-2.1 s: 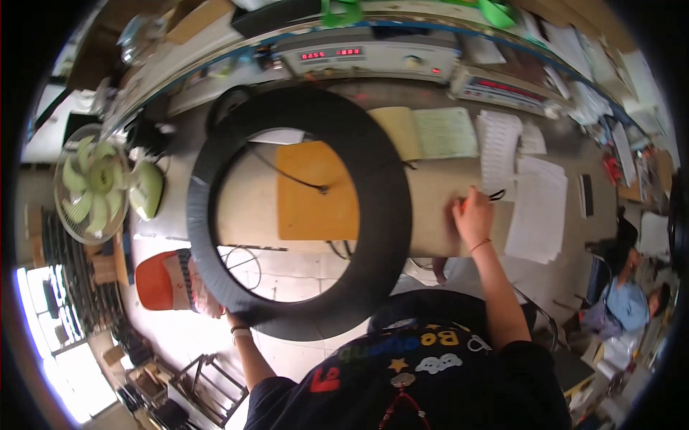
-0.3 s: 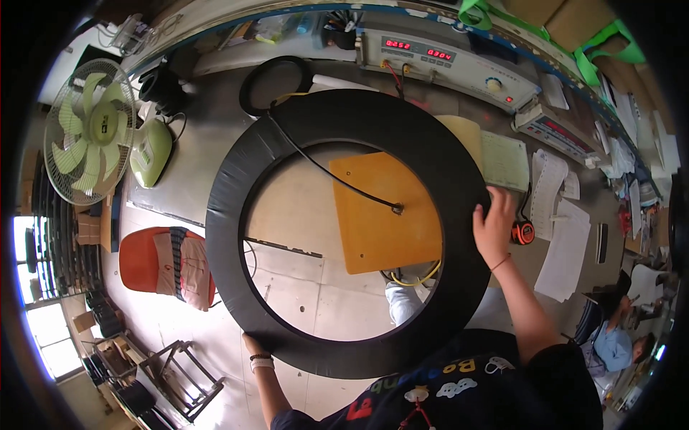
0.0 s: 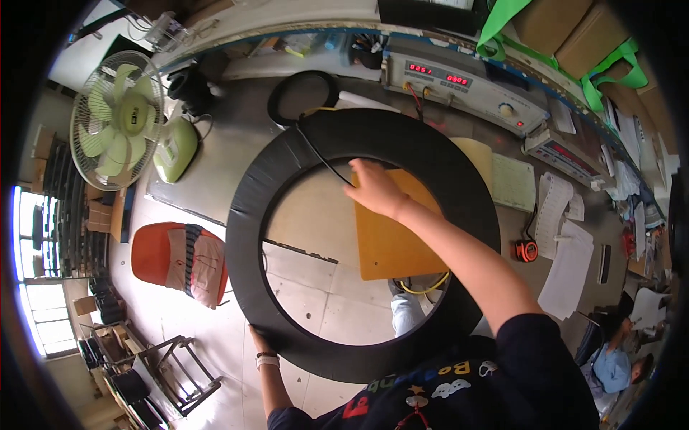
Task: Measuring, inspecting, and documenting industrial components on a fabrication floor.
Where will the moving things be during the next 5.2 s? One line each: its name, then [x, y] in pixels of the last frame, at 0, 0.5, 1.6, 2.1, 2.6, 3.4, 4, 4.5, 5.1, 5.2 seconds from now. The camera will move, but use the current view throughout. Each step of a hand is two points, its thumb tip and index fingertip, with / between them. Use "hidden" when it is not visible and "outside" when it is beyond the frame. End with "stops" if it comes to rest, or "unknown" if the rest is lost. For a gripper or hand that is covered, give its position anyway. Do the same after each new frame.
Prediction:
large flat black ring: [361, 245] [359, 242] [347, 245] [346, 247] [364, 237] [362, 233] [361, 229] [359, 241] stops
black test cable with yellow end: [347, 181] [510, 121] [426, 142] stops
open notebook: [497, 175] [497, 175] [491, 169] [504, 159] stops
orange square test board: [403, 228] [403, 228] [403, 228] [403, 228] [403, 228] [403, 228] [398, 213] stops
left hand: [249, 322]/[261, 313] [245, 314]/[257, 306] [238, 312]/[250, 307] [236, 314]/[251, 309] [233, 303]/[244, 299] [353, 246]/[344, 237] [360, 221]/[347, 208] [285, 354]/[291, 348] [274, 363]/[286, 351] [270, 363]/[282, 350]
right hand: [352, 185]/[359, 171] [519, 134]/[493, 122] [473, 162]/[478, 146] [482, 182]/[486, 176] [473, 192]/[482, 191] [490, 230]/[485, 250] [490, 251]/[496, 275] [488, 242]/[491, 266] [489, 244]/[489, 268] [489, 247]/[485, 269]

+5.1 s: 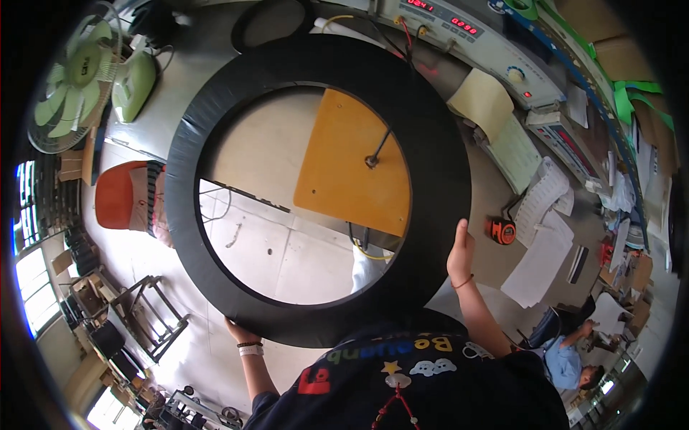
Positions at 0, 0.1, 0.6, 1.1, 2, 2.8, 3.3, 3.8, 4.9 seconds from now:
large flat black ring: [317, 191] [312, 192] [312, 183] [310, 184] [309, 184] [307, 183] [309, 184] [312, 182] [298, 195]
black test cable with yellow end: [407, 91] [407, 91] [407, 91] [407, 91] [436, 82] [414, 96] [414, 96] [405, 114] [473, 79]
left hand: [225, 314]/[237, 301] [221, 315]/[233, 300] [222, 300]/[238, 287] [222, 299]/[235, 285] [221, 299]/[235, 285] [222, 298]/[235, 284] [224, 298]/[237, 284] [223, 297]/[236, 284] [226, 288]/[241, 273]
right hand: [462, 219]/[457, 244] [461, 222]/[453, 243] [459, 224]/[451, 244] [447, 86]/[434, 86] [450, 89]/[449, 89] [509, 77]/[509, 82] [505, 69]/[505, 76] [378, 174]/[382, 169] [466, 181]/[467, 187]

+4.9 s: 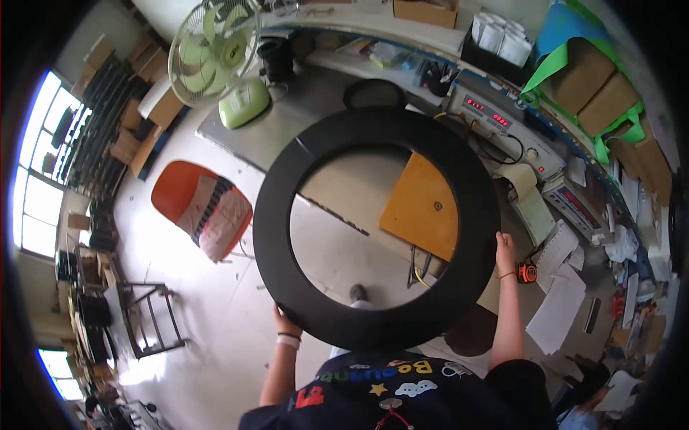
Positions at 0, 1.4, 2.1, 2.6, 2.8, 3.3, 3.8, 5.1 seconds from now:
large flat black ring: [376, 229] [272, 248] [214, 374] [172, 402] [170, 410] outside outside outside
left hand: [273, 301]/[290, 293] [198, 337]/[202, 328] outside outside outside outside outside outside
right hand: [500, 233]/[500, 240] [439, 154]/[433, 150] [186, 264]/[197, 260] [123, 332]/[132, 325] [121, 355]/[127, 348] [124, 403]/[126, 396] outside outside

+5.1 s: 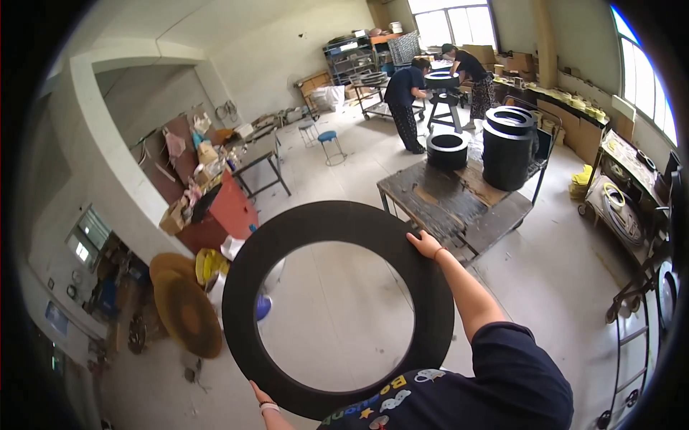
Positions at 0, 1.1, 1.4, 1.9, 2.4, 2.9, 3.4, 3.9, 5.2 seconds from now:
large flat black ring: [337, 312] [287, 156] [282, 143] [281, 131] [285, 119] [275, 125] [279, 134] [279, 138] [270, 138]
left hand: [250, 378]/[260, 375] [247, 185]/[252, 188] [249, 170]/[248, 176] [252, 153]/[250, 159] [259, 141]/[262, 145] [258, 140]/[259, 146] [271, 145]/[275, 150] [271, 146]/[275, 151] [275, 138]/[275, 142]
right hand: [411, 235]/[423, 236] [324, 126]/[329, 129] [313, 118]/[319, 120] [305, 111]/[310, 113] [300, 101]/[305, 103] [287, 110]/[291, 113] [279, 124]/[283, 125] [281, 128]/[284, 130] [284, 127]/[285, 131]

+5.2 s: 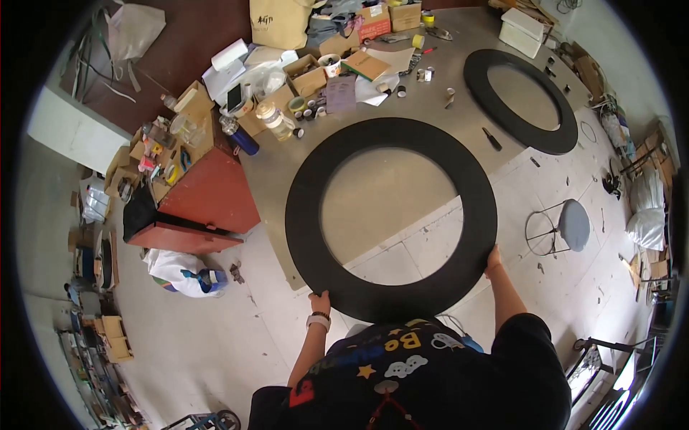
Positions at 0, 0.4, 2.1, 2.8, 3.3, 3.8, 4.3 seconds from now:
large flat black ring: [391, 219] [396, 194] hidden hidden hidden hidden hidden
left hand: [323, 289]/[313, 290] [332, 273]/[324, 260] [430, 419]/[438, 416] outside outside unknown
right hand: [495, 240]/[480, 242] [463, 243]/[468, 234] [353, 420]/[353, 416] outside outside outside unknown

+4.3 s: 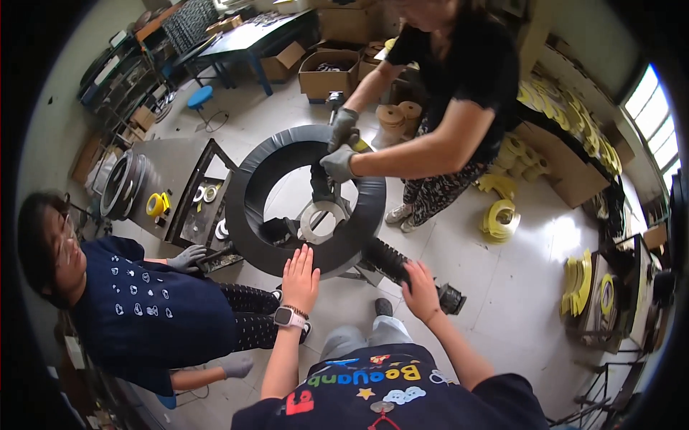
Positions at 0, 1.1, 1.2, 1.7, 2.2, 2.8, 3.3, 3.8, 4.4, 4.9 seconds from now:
left hand: [317, 270]/[309, 251] [312, 247]/[312, 244] [312, 247]/[312, 244] [311, 245]/[311, 243] [311, 246]/[312, 244] [311, 247]/[311, 245] [310, 244]/[310, 242] [286, 238]/[290, 235] [181, 213]/[165, 206] [247, 227]/[233, 213]
right hand: [406, 286]/[408, 268] [357, 238]/[352, 218] [357, 239]/[351, 219] [356, 238]/[350, 217] [357, 238]/[351, 219] [355, 217]/[371, 190] [351, 214]/[363, 189] [354, 219]/[356, 194] stops

